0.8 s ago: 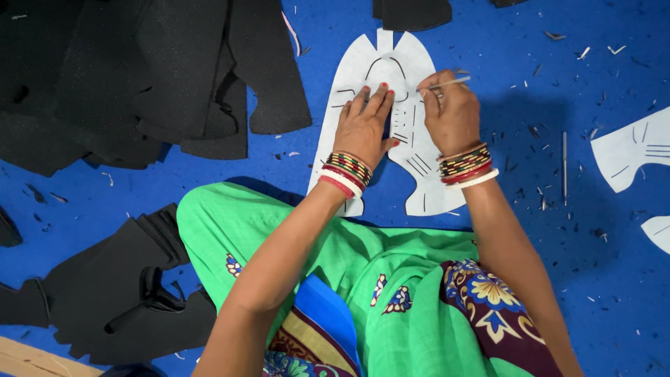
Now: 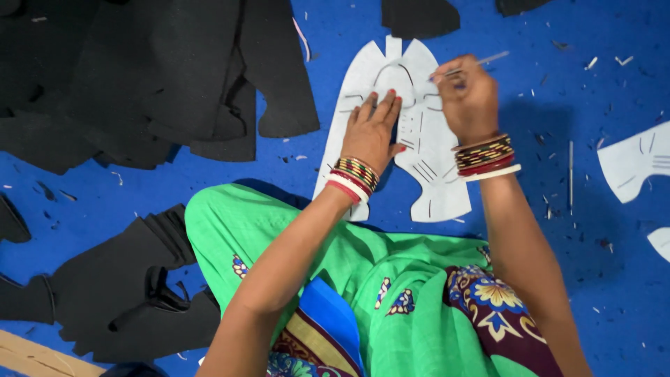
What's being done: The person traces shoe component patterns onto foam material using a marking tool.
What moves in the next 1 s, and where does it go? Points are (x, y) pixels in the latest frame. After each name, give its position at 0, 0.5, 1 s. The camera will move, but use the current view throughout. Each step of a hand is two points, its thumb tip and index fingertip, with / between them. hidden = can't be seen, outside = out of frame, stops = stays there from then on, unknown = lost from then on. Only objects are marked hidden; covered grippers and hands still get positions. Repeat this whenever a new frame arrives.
thin silver marking pen: (471, 65) (423, 59) (433, 67)
right hand: (438, 79)/(440, 74) (406, 67)/(407, 64) (408, 82)/(410, 78)

